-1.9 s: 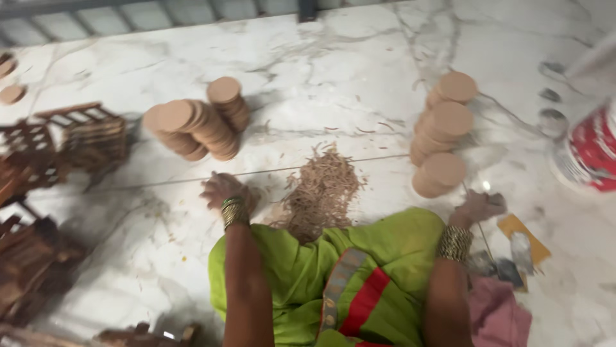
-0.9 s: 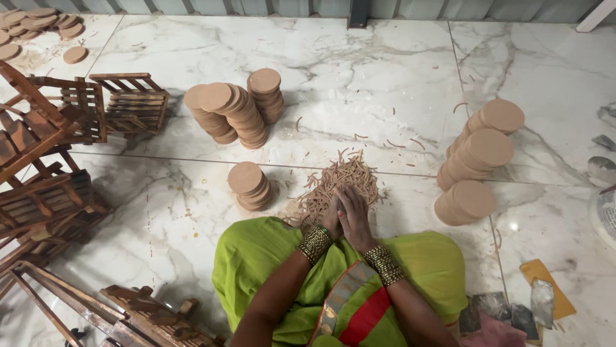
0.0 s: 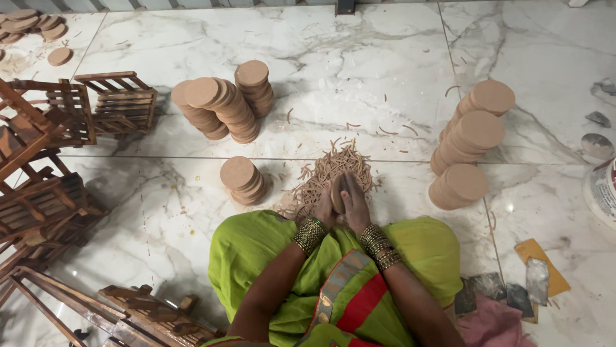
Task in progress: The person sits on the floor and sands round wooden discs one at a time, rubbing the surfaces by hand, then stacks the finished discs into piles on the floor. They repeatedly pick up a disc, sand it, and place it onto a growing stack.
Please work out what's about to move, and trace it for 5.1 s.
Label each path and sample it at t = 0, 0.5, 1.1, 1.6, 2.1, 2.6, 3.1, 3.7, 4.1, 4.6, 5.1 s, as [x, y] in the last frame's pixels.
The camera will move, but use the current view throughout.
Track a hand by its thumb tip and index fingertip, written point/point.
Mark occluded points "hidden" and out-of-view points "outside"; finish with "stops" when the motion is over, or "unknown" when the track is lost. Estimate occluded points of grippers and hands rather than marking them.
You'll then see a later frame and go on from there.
dark sandpaper piece: [345, 189] [349, 199] [485, 211] [473, 208] [470, 210] [437, 213] [431, 214] [429, 211] [465, 197] [257, 177] [302, 190]
round wooden disc: [338, 193] [337, 186] [463, 185] [455, 181] [450, 178] stops
round wooden disc: [237, 172] [237, 172] [237, 172] [230, 170] [223, 164] [223, 158] [222, 158] [222, 157] [268, 171] [266, 182] [285, 182]
left hand: [324, 177]/[343, 175] [326, 179]/[320, 174] [268, 159]/[252, 144] [252, 178]/[217, 155] [244, 171]/[207, 150] [243, 166]/[203, 149] [244, 163]/[203, 150] [246, 160]/[203, 147] [245, 153]/[265, 151] [254, 157]/[280, 165] [268, 171]/[281, 178]
right hand: [340, 188]/[345, 166] [344, 197]/[353, 188] [475, 195]/[490, 197] [453, 188]/[476, 187] [453, 191]/[475, 190] [438, 204]/[451, 200] [436, 203]/[444, 197] [439, 202]/[443, 196] [458, 184]/[475, 175] [257, 189]/[257, 166] [292, 186]/[304, 175]

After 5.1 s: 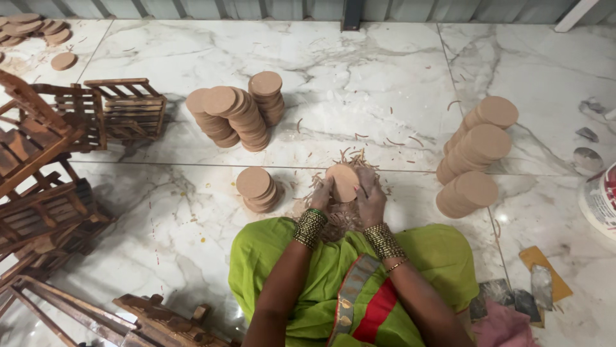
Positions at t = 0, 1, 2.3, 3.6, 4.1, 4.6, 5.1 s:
dark sandpaper piece: [363, 189] [505, 212] [502, 205] [337, 209] [358, 179] [351, 192] [469, 202]
round wooden disc: [342, 182] [477, 193] stops
round wooden disc: [253, 181] [251, 183] [254, 182] [324, 195] [334, 189] [323, 183] [440, 184]
left hand: [328, 171]/[335, 179] [276, 187]/[244, 165] [274, 189]/[246, 166] [308, 180]/[334, 181] [326, 188]/[326, 181] [312, 184]/[319, 181] [317, 183]/[319, 184]
right hand: [354, 184]/[363, 176] [490, 196]/[499, 204] [493, 204]/[495, 193] [339, 214]/[336, 193] [353, 187]/[358, 170] [345, 195]/[352, 182] [452, 192]/[463, 193]

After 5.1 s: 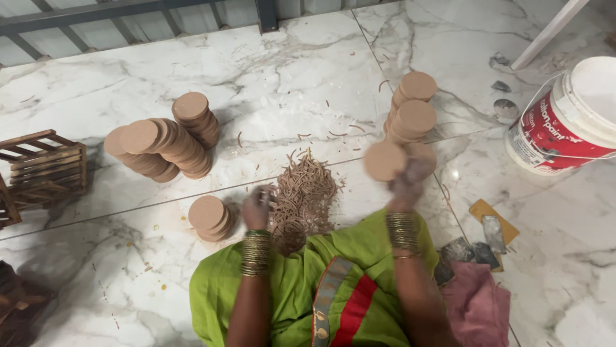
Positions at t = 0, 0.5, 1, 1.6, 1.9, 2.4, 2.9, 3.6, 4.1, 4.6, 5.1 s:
dark sandpaper piece: [414, 172] [448, 177] [468, 176] [302, 189] [313, 183] [306, 193] [300, 202] [450, 182] [444, 171] [442, 173] [292, 203]
round wooden disc: [384, 161] [425, 160] [421, 158] [421, 158] [421, 158] [421, 158] [421, 158] hidden hidden hidden hidden
round wooden disc: [206, 212] [206, 212] [209, 207] [284, 191] [295, 195] [303, 181] [280, 194] [428, 165] [423, 156] stops
round wooden disc: hidden hidden hidden [203, 219] [203, 219] [203, 219] [203, 219] [203, 219] [210, 214] [223, 184] [279, 198]
left hand: [269, 190]/[271, 191] [237, 207]/[200, 192] [233, 205]/[194, 192] [268, 189]/[279, 174] [278, 190]/[287, 183] [298, 188]/[298, 184] [263, 195]/[264, 184] [245, 196]/[224, 182] [237, 211]/[193, 201] [241, 180]/[215, 181] [263, 188]/[289, 182]
right hand: [397, 166]/[406, 164] [427, 168]/[445, 163] [456, 168]/[478, 170] [299, 198]/[301, 176] [301, 176]/[299, 165] [310, 187]/[316, 164] [290, 208]/[303, 185] [430, 173]/[459, 168] [423, 165]/[448, 157] [426, 165]/[451, 161] [297, 211]/[292, 188]

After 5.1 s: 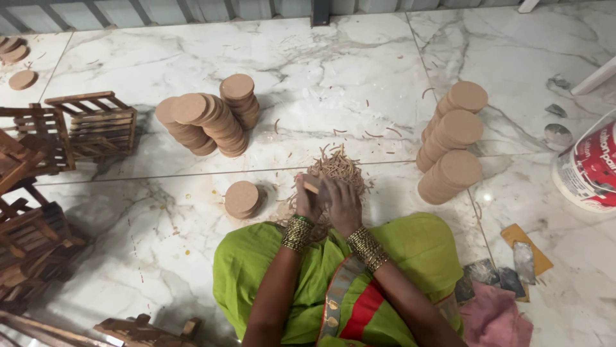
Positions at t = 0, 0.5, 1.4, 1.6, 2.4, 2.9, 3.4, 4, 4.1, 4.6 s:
dark sandpaper piece: [325, 191] [435, 186] [465, 176] hidden hidden hidden hidden hidden hidden [363, 177]
round wooden disc: [313, 184] [416, 166] [459, 170] stops
round wooden disc: [242, 197] [242, 197] [276, 162] [322, 183] [307, 189] [318, 187] [303, 184] [296, 193] [308, 190] [341, 183]
left hand: [298, 173]/[323, 172] [286, 172]/[283, 171] [292, 159]/[269, 158] [317, 167]/[326, 167] [317, 167]/[332, 171] [303, 174]/[314, 179] [297, 177]/[312, 179] [287, 175]/[306, 181] [284, 173]/[303, 180] [323, 177]/[320, 170]
right hand: [329, 200]/[327, 176] [425, 172]/[434, 172] [445, 170]/[464, 168] [343, 190]/[348, 169] [310, 206]/[316, 180] [323, 194]/[328, 179] [312, 199]/[309, 178] [305, 204]/[305, 186] [312, 196]/[314, 179] [352, 177]/[354, 167]

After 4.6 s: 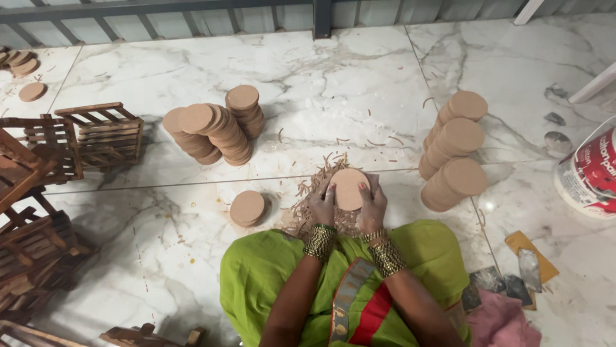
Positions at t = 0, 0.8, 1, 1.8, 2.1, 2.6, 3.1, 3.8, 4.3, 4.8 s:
dark sandpaper piece: [372, 183] [388, 188] [388, 191] [387, 192] [387, 192] [385, 196] [370, 199] [382, 202] [382, 202] [376, 211]
round wooden disc: [349, 189] [367, 189] [366, 194] [367, 193] [365, 194] [363, 197] [347, 194] [358, 197] [359, 197] [361, 190]
left hand: [331, 183]/[328, 176] [342, 193]/[345, 191] [343, 195]/[346, 194] [343, 195]/[347, 193] [341, 195]/[345, 195] [342, 195]/[343, 192] [328, 191]/[326, 187] [338, 193]/[341, 196] [338, 193]/[344, 192] [346, 194]/[343, 180]
right hand: [361, 182]/[362, 173] [381, 185]/[379, 175] [379, 188]/[378, 178] [379, 188]/[378, 180] [377, 190]/[376, 182] [374, 194]/[374, 187] [359, 202]/[366, 186] [371, 201]/[371, 191] stops

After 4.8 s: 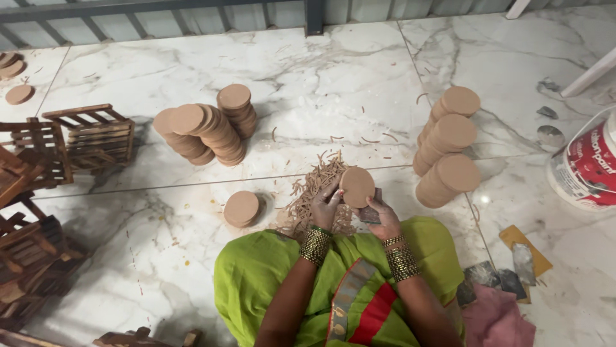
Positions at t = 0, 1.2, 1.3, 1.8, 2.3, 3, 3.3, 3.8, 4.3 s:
dark sandpaper piece: [372, 208] [501, 192] [505, 195] [501, 185] [407, 166] [333, 202] [338, 208] [497, 201] [495, 187]
round wooden disc: [356, 187] [464, 176] [460, 170] [460, 170] [460, 170] [460, 170] [460, 170] [460, 170] hidden
round wooden disc: [242, 207] [242, 207] [242, 207] [243, 203] [295, 170] [310, 194] [324, 199] [474, 178] [464, 167]
left hand: [341, 191]/[338, 178] [283, 171]/[284, 168] [270, 173]/[263, 169] [250, 189]/[228, 188] [278, 162]/[289, 152] [288, 181]/[318, 178] [303, 180]/[338, 185] [262, 189]/[234, 190] [252, 198]/[233, 198]
right hand: [367, 195]/[366, 186] [498, 176]/[523, 188] [508, 177]/[530, 187] [502, 168]/[521, 175] [397, 169]/[408, 156] [333, 208]/[329, 191] [342, 211]/[341, 195] [480, 186]/[508, 189] [481, 179]/[507, 178]

